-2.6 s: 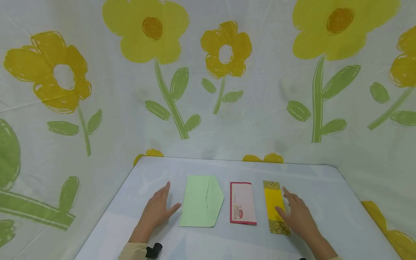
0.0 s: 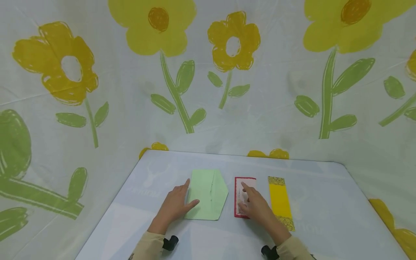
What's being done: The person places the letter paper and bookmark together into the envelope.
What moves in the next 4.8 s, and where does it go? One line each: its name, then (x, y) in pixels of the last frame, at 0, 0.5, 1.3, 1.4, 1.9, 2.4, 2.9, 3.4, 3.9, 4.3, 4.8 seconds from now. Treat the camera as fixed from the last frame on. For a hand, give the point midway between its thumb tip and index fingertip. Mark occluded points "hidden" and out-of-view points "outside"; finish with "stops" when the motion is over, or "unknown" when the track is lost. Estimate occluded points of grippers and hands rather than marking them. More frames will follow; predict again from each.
left hand: (192, 191) (194, 192) (199, 192) (200, 192) (200, 193) (200, 194) (201, 193) (208, 191) (210, 192) (213, 193) (213, 194)
right hand: (238, 194) (232, 196) (224, 195) stops

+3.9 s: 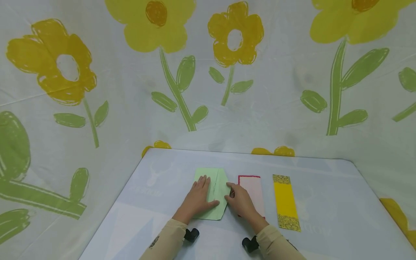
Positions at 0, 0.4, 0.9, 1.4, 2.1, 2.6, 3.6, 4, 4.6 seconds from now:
left hand: (213, 191) (216, 192) (216, 193) (217, 195) (215, 198) stops
right hand: (225, 192) (225, 192) (225, 192) (227, 192) (227, 193) (229, 193) (231, 193) (233, 192) (243, 191)

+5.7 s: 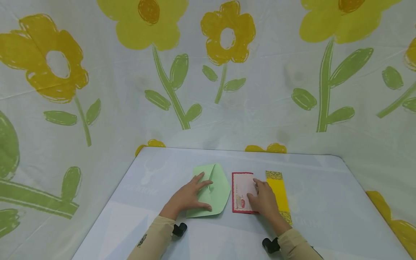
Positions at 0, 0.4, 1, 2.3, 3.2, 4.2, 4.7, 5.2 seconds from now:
red-bordered folded letter paper: (244, 193) (244, 193) (242, 193) (244, 191) (246, 187) (244, 184) (241, 184) (238, 184)
right hand: (250, 188) (251, 188) (251, 188) (252, 186) (253, 183) (252, 179) (249, 178) (246, 179)

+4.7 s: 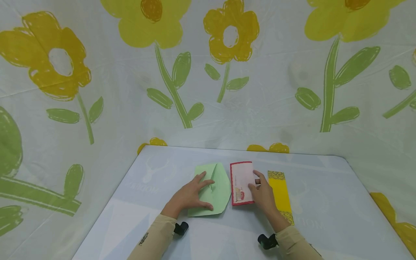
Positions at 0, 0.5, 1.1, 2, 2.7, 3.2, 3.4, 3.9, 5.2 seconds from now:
red-bordered folded letter paper: (243, 183) (240, 183) (236, 184) (233, 185) (230, 186) (229, 187) (228, 187) (225, 188) (221, 188)
right hand: (251, 178) (248, 178) (244, 178) (240, 180) (237, 181) (235, 182) (234, 183) (231, 183) (228, 183)

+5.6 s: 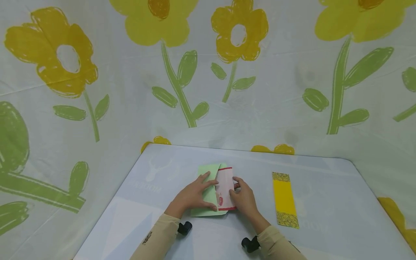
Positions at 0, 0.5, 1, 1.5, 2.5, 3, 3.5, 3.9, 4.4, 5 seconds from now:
red-bordered folded letter paper: (224, 188) (222, 189) (222, 189) (220, 190) (218, 189) (217, 189) (216, 189) (216, 188) (216, 191) (224, 195)
right hand: (230, 185) (226, 185) (228, 184) (225, 185) (221, 185) (219, 185) (218, 185) (218, 185) (221, 184) (236, 180)

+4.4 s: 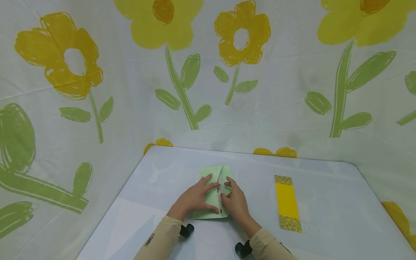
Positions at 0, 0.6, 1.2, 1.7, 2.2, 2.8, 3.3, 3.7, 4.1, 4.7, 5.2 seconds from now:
light green envelope: (214, 192) (215, 192) (216, 192) (217, 193) (218, 193) (221, 193) (223, 193) (224, 193) (225, 192) stops
red-bordered folded letter paper: (219, 192) (237, 202) stops
left hand: (219, 199) (219, 199) (219, 200) (220, 200) (222, 199) (224, 200) (226, 200) (228, 200) (229, 200) stops
right hand: (223, 186) (238, 183) (245, 184) (250, 185) (255, 184) (260, 185) (266, 186) (272, 186) (278, 189) (285, 191) (288, 193)

